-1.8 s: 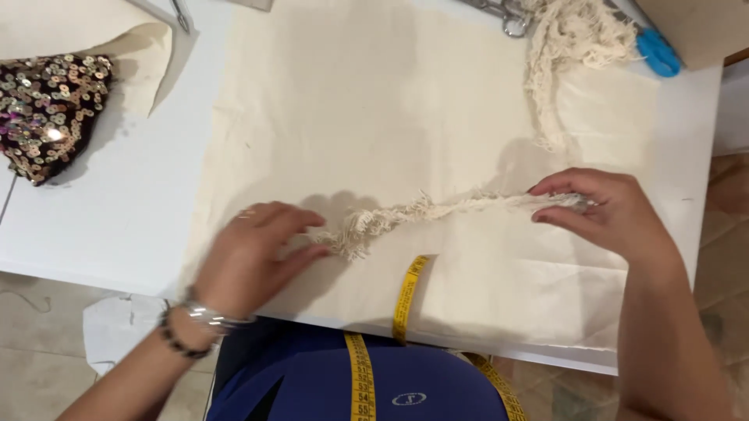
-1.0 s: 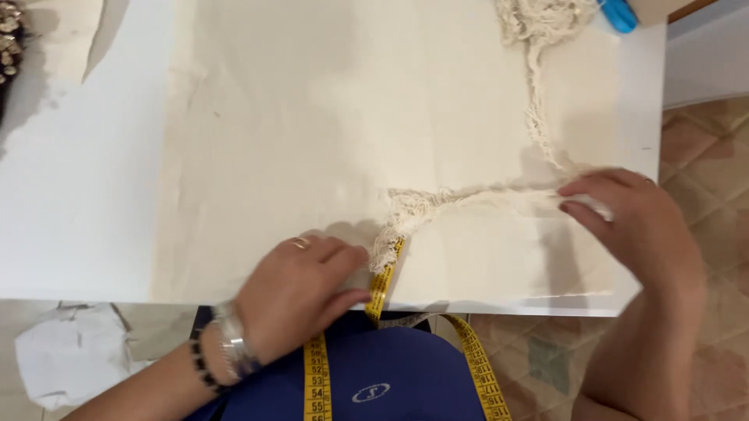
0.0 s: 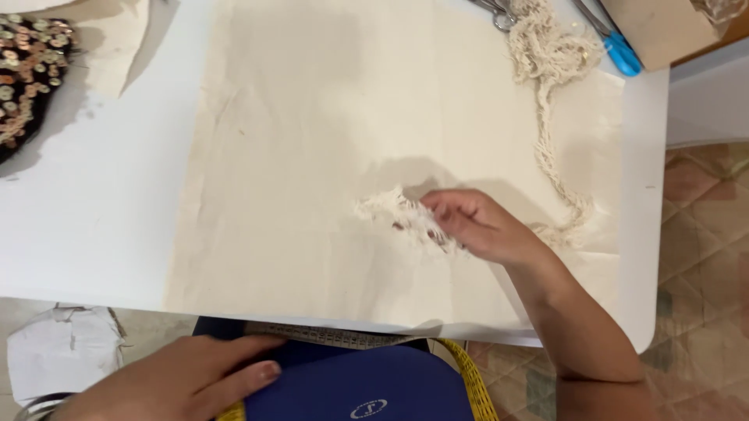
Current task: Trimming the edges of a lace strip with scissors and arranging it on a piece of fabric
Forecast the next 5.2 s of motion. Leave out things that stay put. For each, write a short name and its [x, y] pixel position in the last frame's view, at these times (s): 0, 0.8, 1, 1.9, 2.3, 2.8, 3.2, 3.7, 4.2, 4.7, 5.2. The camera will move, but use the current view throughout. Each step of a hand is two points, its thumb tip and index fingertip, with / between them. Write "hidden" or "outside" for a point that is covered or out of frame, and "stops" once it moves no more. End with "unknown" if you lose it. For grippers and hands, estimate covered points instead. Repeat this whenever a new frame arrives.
cream fringed lace strip: [410, 218] [379, 243] [363, 242] [388, 218] [457, 215] [460, 222] [468, 215] [460, 221] [495, 226] [419, 294] [388, 217]
left hand: [283, 367]/[300, 343] [356, 240]/[364, 243] [337, 238]/[346, 235] [374, 226]/[376, 231] [387, 254]/[403, 241] [403, 226]/[405, 238] [408, 229]/[407, 242] [393, 223]/[395, 240] [402, 253]/[400, 263] [344, 306]/[350, 304] [288, 229]/[297, 205]
right hand: [433, 217]/[431, 236] [397, 250]/[392, 249] [383, 262]/[376, 256] [393, 207]/[391, 195] [412, 249]/[418, 257] [417, 273]/[420, 273] [410, 261]/[420, 230] [444, 263]/[446, 248] [420, 259]/[418, 227] [457, 283]/[445, 277] [424, 210]/[413, 193]

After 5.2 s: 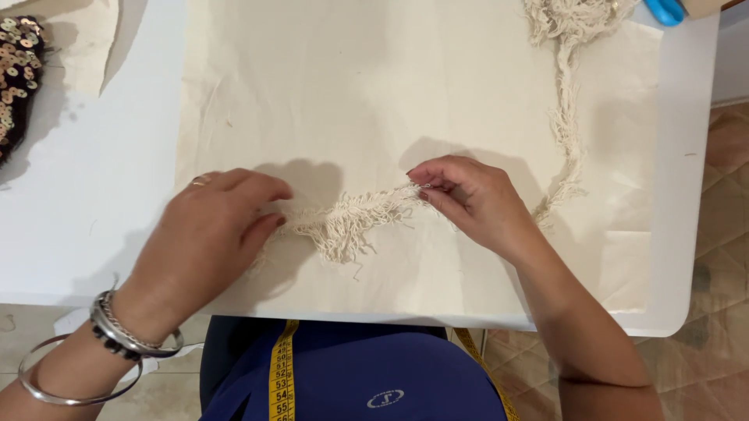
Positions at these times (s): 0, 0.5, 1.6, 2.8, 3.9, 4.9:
cream fringed lace strip: [386, 205] [396, 208] [426, 191] [433, 193] [422, 198] [349, 271]
left hand: [280, 223]/[289, 196] [395, 191]/[393, 187] [381, 192]/[391, 195] [383, 197]/[396, 196] [292, 237]/[318, 226] [290, 283]/[292, 284]
right hand: [426, 195]/[413, 177] [421, 188]/[413, 180] [376, 275]/[379, 250] [377, 317]/[381, 266] [326, 326]/[328, 276] [375, 276]/[369, 270]

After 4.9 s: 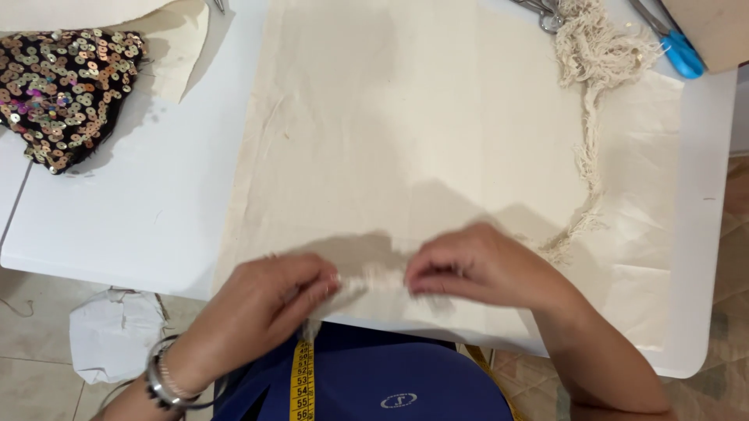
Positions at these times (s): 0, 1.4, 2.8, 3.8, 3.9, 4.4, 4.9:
cream fringed lace strip: [386, 278] [422, 233] [422, 233] [427, 245] [426, 238] [405, 273] [373, 260]
silver metal scissors: [540, 11] [540, 11] [519, 23] [519, 135] stops
left hand: [333, 284]/[332, 286] [335, 265]/[362, 246] [354, 287]/[383, 265] [377, 239]/[384, 228] [357, 229]/[365, 218] [297, 282]/[319, 269] [373, 321]/[388, 292]
right hand: [411, 285]/[405, 280] [500, 125]/[493, 106] [559, 61]/[557, 40] [464, 244]/[452, 254] [477, 240]/[466, 240] [457, 313]/[449, 302] [395, 253]/[396, 252]

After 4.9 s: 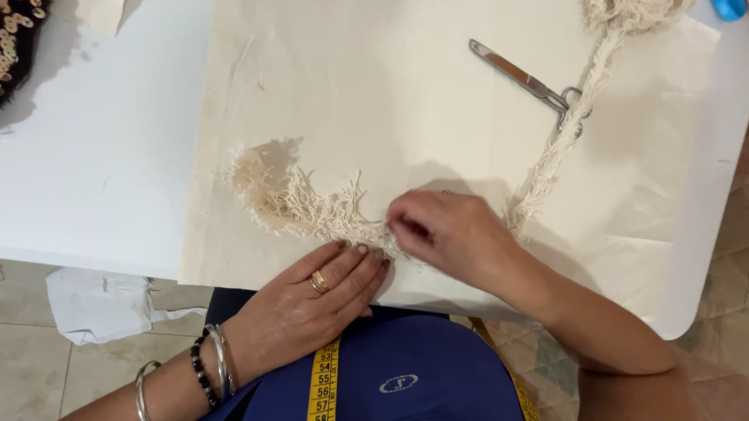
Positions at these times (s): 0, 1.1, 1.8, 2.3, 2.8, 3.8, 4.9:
cream fringed lace strip: [369, 232] [370, 226] [397, 227] [406, 221] [422, 224] [455, 155] [444, 153]
left hand: [370, 299]/[386, 268] [355, 287]/[387, 271] [360, 286]/[384, 271] [383, 235]/[393, 215] [415, 252]/[406, 230] [431, 166]/[458, 143] [418, 177]/[470, 109]
right hand: [393, 224]/[395, 223] [382, 233]/[370, 212] [403, 195]/[408, 175] [417, 228]/[411, 222] [436, 223]/[430, 215] [444, 217]/[446, 215] [452, 209]/[452, 201]

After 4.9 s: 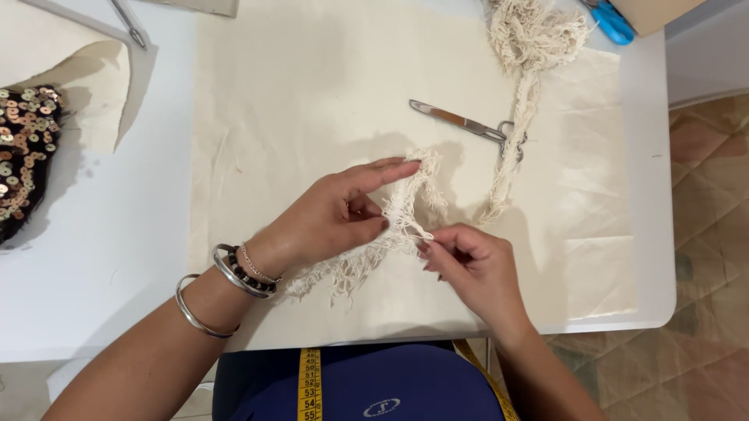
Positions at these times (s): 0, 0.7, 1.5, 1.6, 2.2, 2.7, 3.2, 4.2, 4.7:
cream fringed lace strip: [406, 199] [400, 160] [440, 203] [447, 203] [481, 213] [470, 202] [466, 200] [472, 196] [476, 184]
left hand: [385, 226]/[415, 164] [385, 204]/[382, 110] [393, 187]/[405, 155] [402, 201]/[409, 183] [451, 236]/[439, 216] [435, 234]/[431, 226] [427, 245]/[435, 240] [435, 251]/[468, 223] [420, 249]/[464, 212]
right hand: [424, 246]/[423, 238] [458, 199]/[458, 187] [494, 248]/[478, 257] [520, 234]/[502, 248] [480, 233]/[478, 241] [449, 236]/[474, 196] [491, 217]/[518, 190] [479, 223]/[473, 195] [503, 208]/[508, 178]

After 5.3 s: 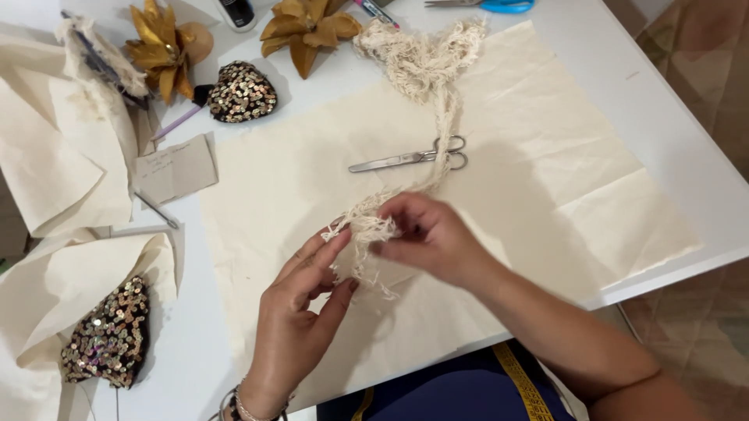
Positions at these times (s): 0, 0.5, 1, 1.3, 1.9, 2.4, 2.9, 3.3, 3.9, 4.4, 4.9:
cream fringed lace strip: [369, 220] [351, 227] [327, 230] [308, 243] [320, 240] [314, 261] [358, 282] [318, 268] [311, 286] [321, 267] [313, 248]
left hand: [348, 284]/[346, 235] [327, 269]/[323, 212] [290, 262]/[306, 203] [281, 271]/[270, 177] [289, 266]/[288, 249] [254, 262]/[274, 253] [293, 328]/[291, 313] [289, 356]/[276, 343] [262, 399]/[260, 392] [288, 353]/[276, 356] [304, 303]/[319, 285]
right hand: [375, 249]/[372, 224] [391, 243]/[389, 229] [356, 193]/[346, 182] [340, 227]/[312, 209] [332, 210]/[313, 193] [348, 227]/[333, 226] [413, 245]/[400, 243] [325, 237]/[316, 231] [327, 224]/[317, 214] [320, 229]/[310, 216] [304, 226]/[294, 211]

